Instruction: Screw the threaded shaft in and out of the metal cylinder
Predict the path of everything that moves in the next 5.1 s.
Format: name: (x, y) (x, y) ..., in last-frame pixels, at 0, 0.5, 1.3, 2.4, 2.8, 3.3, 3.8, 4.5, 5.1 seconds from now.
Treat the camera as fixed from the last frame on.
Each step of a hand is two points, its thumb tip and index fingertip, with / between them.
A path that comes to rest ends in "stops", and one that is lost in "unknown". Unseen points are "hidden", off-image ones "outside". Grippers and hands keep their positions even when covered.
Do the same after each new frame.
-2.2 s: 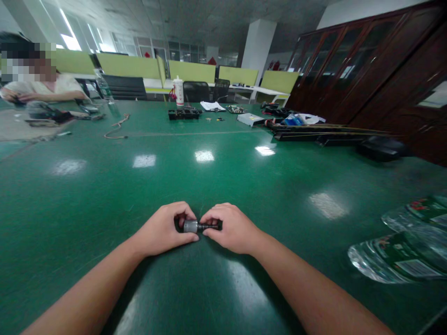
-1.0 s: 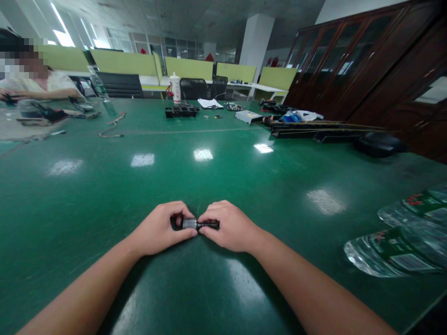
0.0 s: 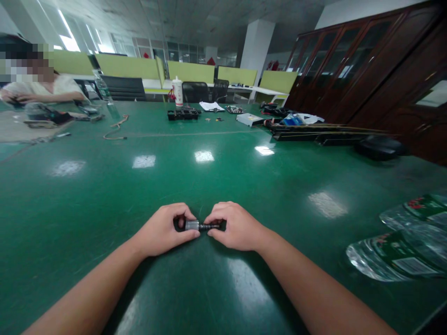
right hand: (210, 232)/(204, 228) (214, 231)/(208, 227) (216, 229)/(214, 226) (207, 233)/(201, 226) stops

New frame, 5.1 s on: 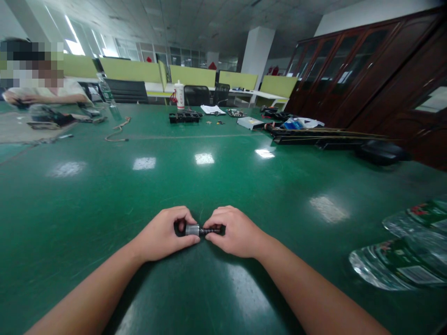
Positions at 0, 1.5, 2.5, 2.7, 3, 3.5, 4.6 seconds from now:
black spiral threaded piece: (214, 231) (229, 222) (212, 229) (212, 228) (212, 229) (213, 230) (228, 223)
right hand: (207, 237)/(203, 233) (226, 227)/(224, 224) (204, 236)/(200, 233) (204, 235)/(200, 229) (204, 236)/(200, 232) (207, 236)/(203, 232) (225, 229)/(220, 225)

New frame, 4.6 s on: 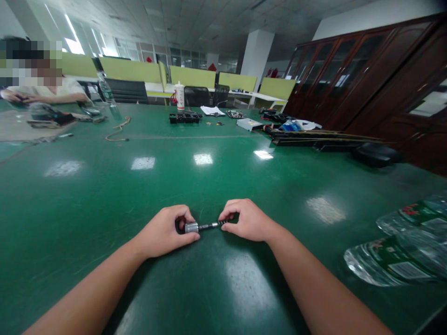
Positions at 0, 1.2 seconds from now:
black spiral threaded piece: (227, 221) (213, 225)
right hand: (224, 227)/(219, 224) (206, 233)/(202, 227)

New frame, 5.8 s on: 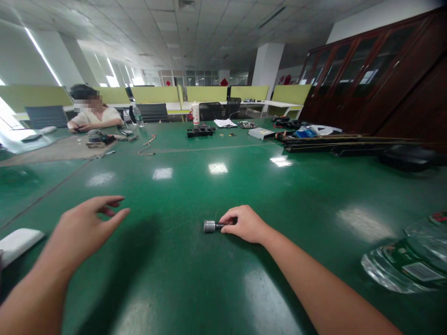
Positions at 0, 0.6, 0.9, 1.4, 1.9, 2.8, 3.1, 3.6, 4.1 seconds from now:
left hand: (144, 208)/(138, 200) (212, 234)/(207, 227) (211, 232)/(210, 226) (210, 232)/(209, 227) (211, 233)/(209, 227) (210, 229)/(210, 224) (211, 231)/(209, 225) stops

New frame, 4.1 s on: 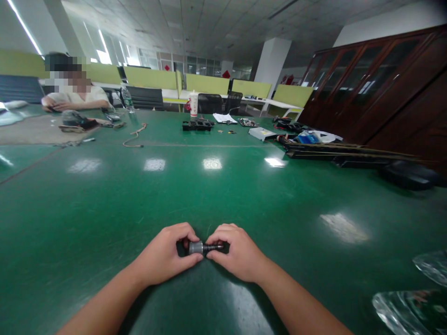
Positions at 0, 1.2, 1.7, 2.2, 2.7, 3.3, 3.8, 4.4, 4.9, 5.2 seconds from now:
black spiral threaded piece: (215, 247) (226, 244) (236, 235) (225, 245) (218, 246) stops
right hand: (209, 256)/(207, 251) (221, 250)/(218, 247) (234, 240)/(229, 239) (219, 250)/(215, 247) (213, 252)/(207, 248) (211, 255)/(205, 249) (212, 255)/(207, 251) (212, 259)/(209, 252) (212, 256)/(211, 252) (214, 254)/(213, 251)

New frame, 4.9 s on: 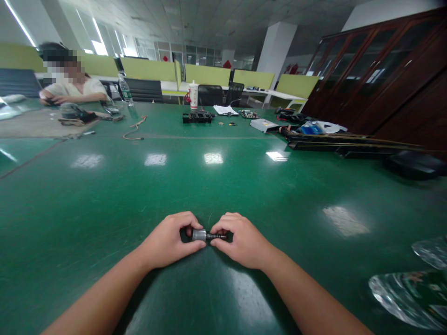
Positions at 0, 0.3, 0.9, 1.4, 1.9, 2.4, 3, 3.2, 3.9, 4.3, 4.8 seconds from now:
black spiral threaded piece: (219, 236) (221, 235) (228, 231) (227, 230) (219, 234) (218, 235) (218, 236) (218, 236) (220, 236) (220, 236) (226, 232)
right hand: (213, 242)/(212, 238) (215, 241)/(214, 238) (224, 236)/(222, 234) (221, 236)/(219, 234) (213, 239)/(209, 236) (212, 241)/(206, 234) (211, 243)/(207, 237) (212, 242)/(208, 238) (216, 240)/(212, 237) (215, 242)/(214, 238) (221, 237)/(219, 235)

